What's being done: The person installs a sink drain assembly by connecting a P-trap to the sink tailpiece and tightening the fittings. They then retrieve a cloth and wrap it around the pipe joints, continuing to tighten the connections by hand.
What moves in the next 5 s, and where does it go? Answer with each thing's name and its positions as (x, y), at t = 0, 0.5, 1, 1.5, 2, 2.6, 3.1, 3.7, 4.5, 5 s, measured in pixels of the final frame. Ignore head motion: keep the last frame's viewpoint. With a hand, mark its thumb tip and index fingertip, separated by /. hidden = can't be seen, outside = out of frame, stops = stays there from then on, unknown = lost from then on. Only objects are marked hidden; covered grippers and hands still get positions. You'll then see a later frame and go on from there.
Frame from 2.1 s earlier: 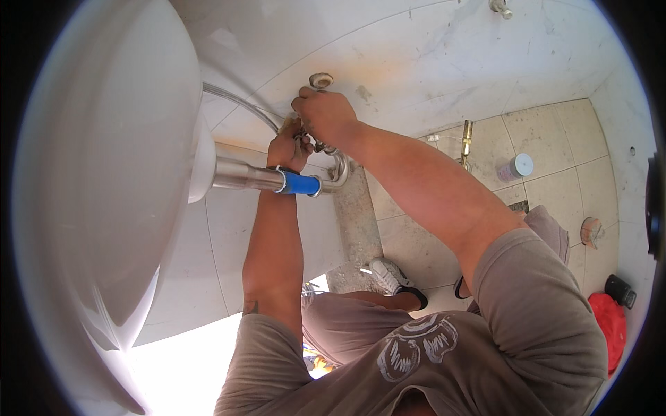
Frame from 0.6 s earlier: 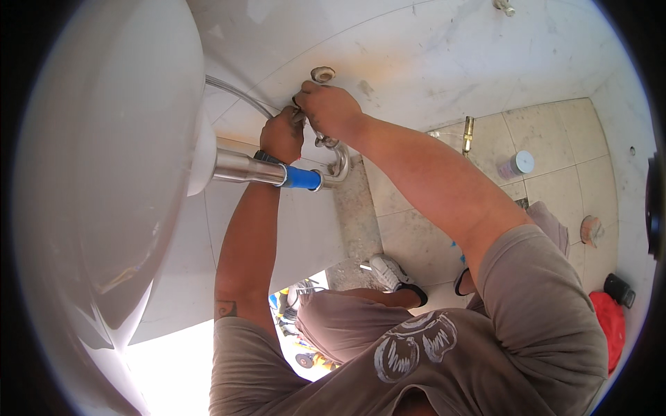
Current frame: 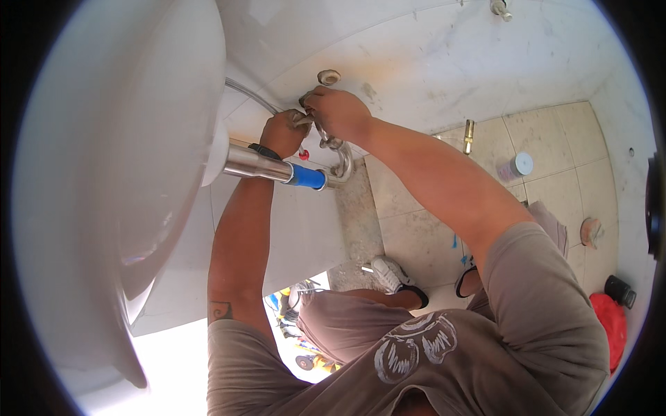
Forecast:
beige cloth strip: (302, 120) (306, 126) (304, 121) (297, 133) (291, 124) (297, 126) (291, 125) (294, 129) (303, 125) (311, 109)
left hand: (305, 125)/(302, 124) (303, 120)/(310, 120) (299, 122)/(295, 116) (296, 126)/(300, 128) (297, 125)/(291, 122) (294, 122)/(298, 126) (294, 122)/(288, 124) (296, 130)/(292, 130) (316, 215)/(313, 211) (305, 327)/(325, 332)
right hand: (319, 116)/(311, 109) (321, 117)/(313, 110) (318, 115)/(312, 110) (306, 120)/(304, 117) (306, 125)/(304, 121) (310, 123)/(303, 121) (310, 125)/(304, 126) (310, 128)/(305, 127) (327, 125)/(309, 113) (430, 167)/(428, 152)

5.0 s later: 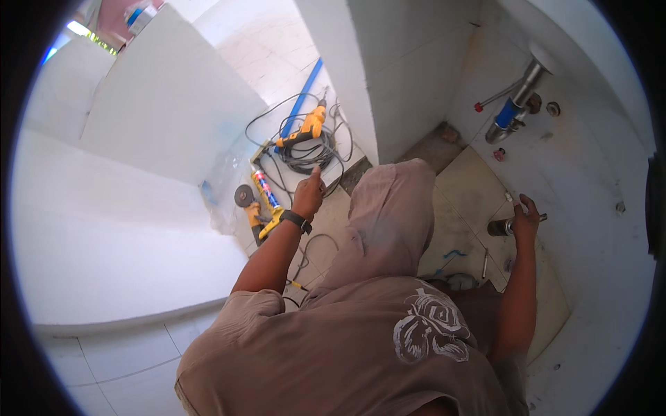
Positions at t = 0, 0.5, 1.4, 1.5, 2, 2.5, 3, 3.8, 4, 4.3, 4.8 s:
left hand: (319, 171)/(322, 194) (192, 162)/(193, 174) (503, 100)/(499, 101) (506, 99)/(501, 100) (512, 98)/(511, 93) (510, 90)/(509, 90) (511, 94)/(510, 91) (515, 98)/(512, 91) (516, 95)/(511, 90) (509, 96)/(509, 93) (518, 96)/(521, 90)
right hand: (515, 202)/(520, 196) (495, 204)/(497, 199) (521, 117)/(521, 103) (522, 118)/(522, 103) (522, 114)/(522, 104) (516, 116)/(516, 105) (511, 117)/(518, 108) (522, 105)/(525, 102) (523, 105)/(525, 102) (525, 106)/(526, 102) (526, 111)/(524, 103)

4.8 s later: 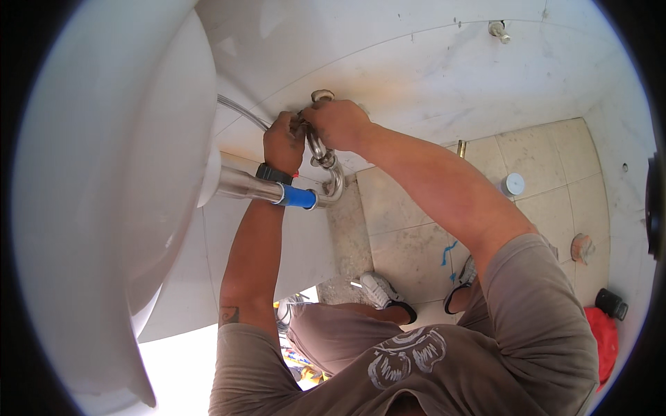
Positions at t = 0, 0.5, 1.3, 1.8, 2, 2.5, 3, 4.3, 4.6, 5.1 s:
left hand: (303, 126)/(297, 118) (301, 133)/(297, 123) (301, 127)/(298, 122) (302, 125)/(297, 123) (302, 122)/(295, 121) (303, 127)/(297, 121) (301, 127)/(292, 126) (306, 133)/(300, 132) stops
right hand: (321, 127)/(313, 122) (325, 132)/(320, 126) (316, 135)/(310, 127) (322, 124)/(325, 121) (317, 122)/(321, 116) (325, 124)/(320, 117) (323, 125)/(319, 117) (329, 133)/(333, 128) stops

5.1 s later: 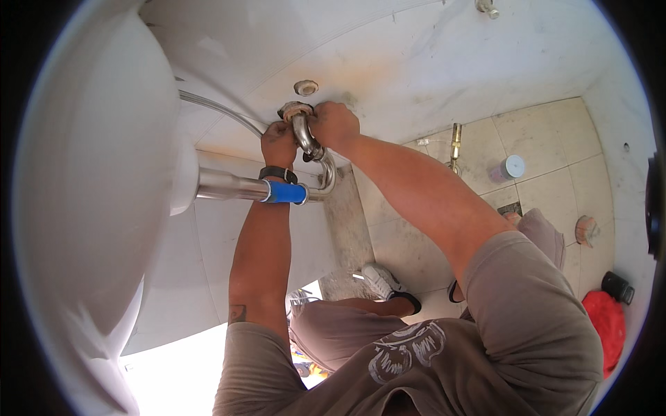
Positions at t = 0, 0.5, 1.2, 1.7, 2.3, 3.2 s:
left hand: (292, 123)/(293, 124) (288, 121)/(282, 121) (289, 118)/(281, 117) (292, 116)/(281, 118) (289, 130)/(298, 124) (290, 124)/(288, 126)
right hand: (312, 118)/(319, 123) (315, 117)/(318, 117) (311, 117)/(313, 119) (313, 114)/(321, 118) (320, 134)/(314, 124) (312, 124)/(316, 123)

